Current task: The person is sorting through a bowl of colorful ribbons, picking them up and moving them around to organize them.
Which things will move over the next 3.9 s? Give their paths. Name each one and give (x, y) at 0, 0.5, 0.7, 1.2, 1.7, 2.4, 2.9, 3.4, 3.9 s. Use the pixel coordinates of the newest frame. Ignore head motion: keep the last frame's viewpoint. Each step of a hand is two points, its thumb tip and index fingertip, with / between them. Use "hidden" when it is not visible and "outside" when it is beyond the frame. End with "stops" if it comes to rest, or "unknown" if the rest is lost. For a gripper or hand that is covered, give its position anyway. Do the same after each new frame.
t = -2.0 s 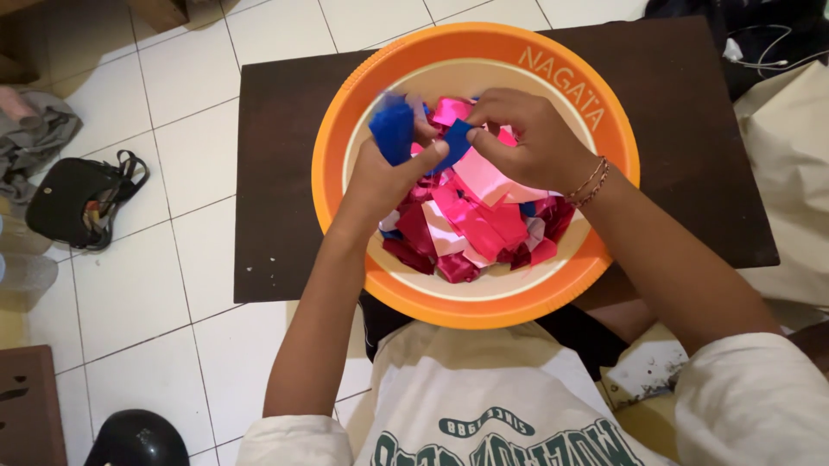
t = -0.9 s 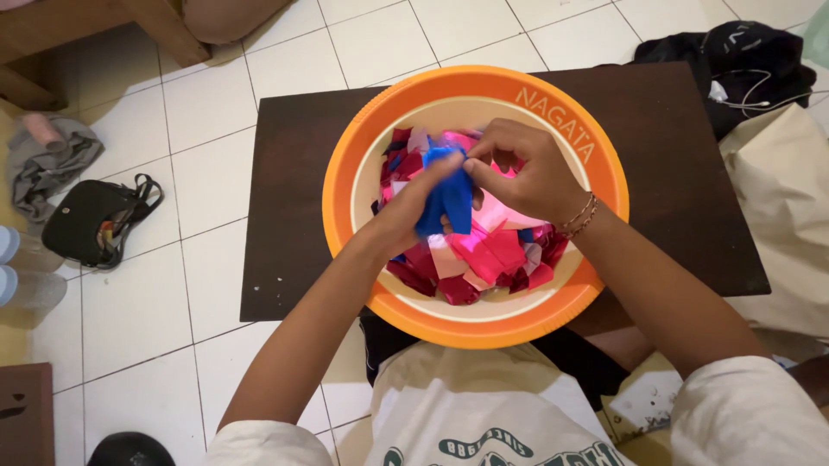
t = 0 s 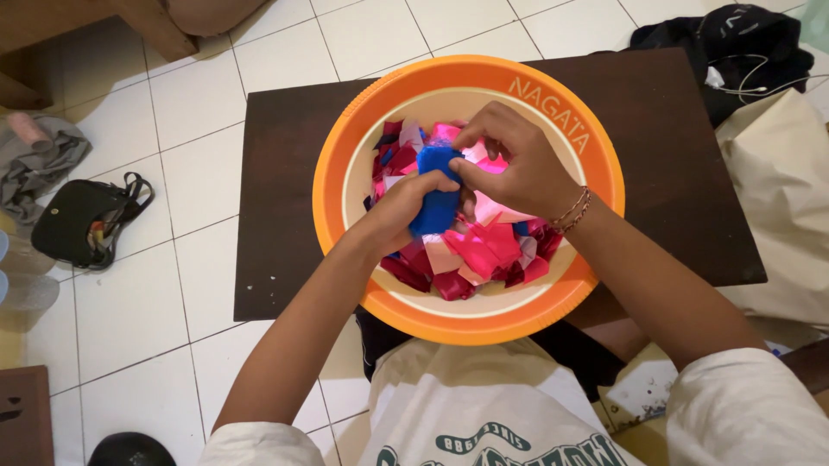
stack of blue ribbon pieces: (437, 189) (434, 195) (436, 194) (445, 189) (445, 191) (436, 194) (363, 160) (372, 166) (372, 168)
left hand: (459, 185)/(462, 178) (455, 205)/(457, 194) (454, 206)/(459, 194) (456, 188)/(462, 192) (458, 188)/(463, 199) (442, 195)/(455, 208) (364, 147)/(387, 145) (377, 151)/(397, 152) (379, 152)/(398, 154)
right hand: (456, 161)/(458, 143) (456, 177)/(442, 135) (462, 183)/(445, 149) (459, 177)/(445, 141) (462, 179)/(443, 142) (456, 185)/(437, 156) (451, 201)/(440, 196) (445, 221)/(423, 206) (434, 218)/(419, 197)

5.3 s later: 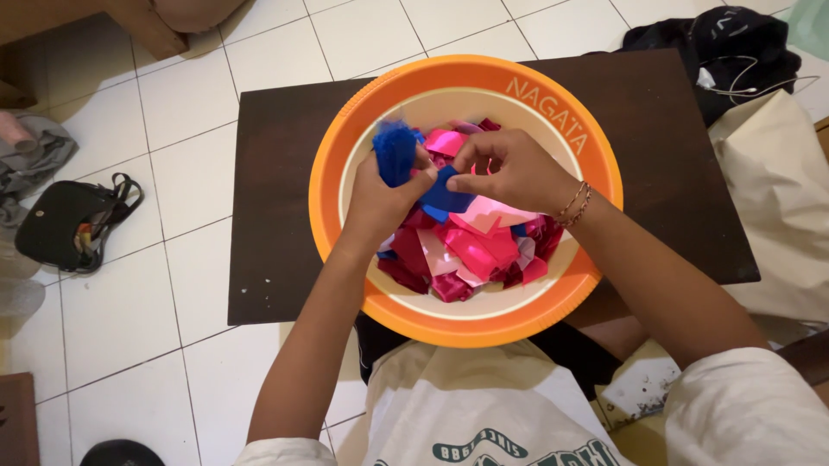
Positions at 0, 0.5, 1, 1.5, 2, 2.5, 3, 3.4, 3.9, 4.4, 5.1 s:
stack of blue ribbon pieces: (395, 155) (373, 148) (387, 150) (377, 148) (419, 188) (426, 199) (432, 205) (431, 209) (417, 201) (394, 175) (386, 174)
blue satin ribbon strip: (448, 192) (435, 171) (449, 171) (443, 144) (445, 223) (430, 195) hidden hidden hidden hidden hidden
folded blue ribbon piece: (435, 211) (419, 245) stops
left hand: (434, 173)/(426, 155) (417, 158)/(405, 150) (433, 167)/(415, 148) (423, 157)/(405, 148) (414, 136)/(440, 180) (457, 185)/(456, 187) (456, 204)/(458, 198) (454, 199)/(448, 199) (432, 161)/(437, 170) (407, 160)/(414, 157) (403, 159)/(409, 154)
right hand: (456, 188)/(462, 173) (458, 170)/(457, 161) (466, 171)/(460, 162) (475, 146)/(474, 141) (452, 198)/(450, 200) (457, 176)/(455, 174) (453, 177)/(447, 146) (453, 178)/(448, 157) (422, 241)/(426, 192) (463, 169)/(454, 158) (453, 230)/(448, 225)

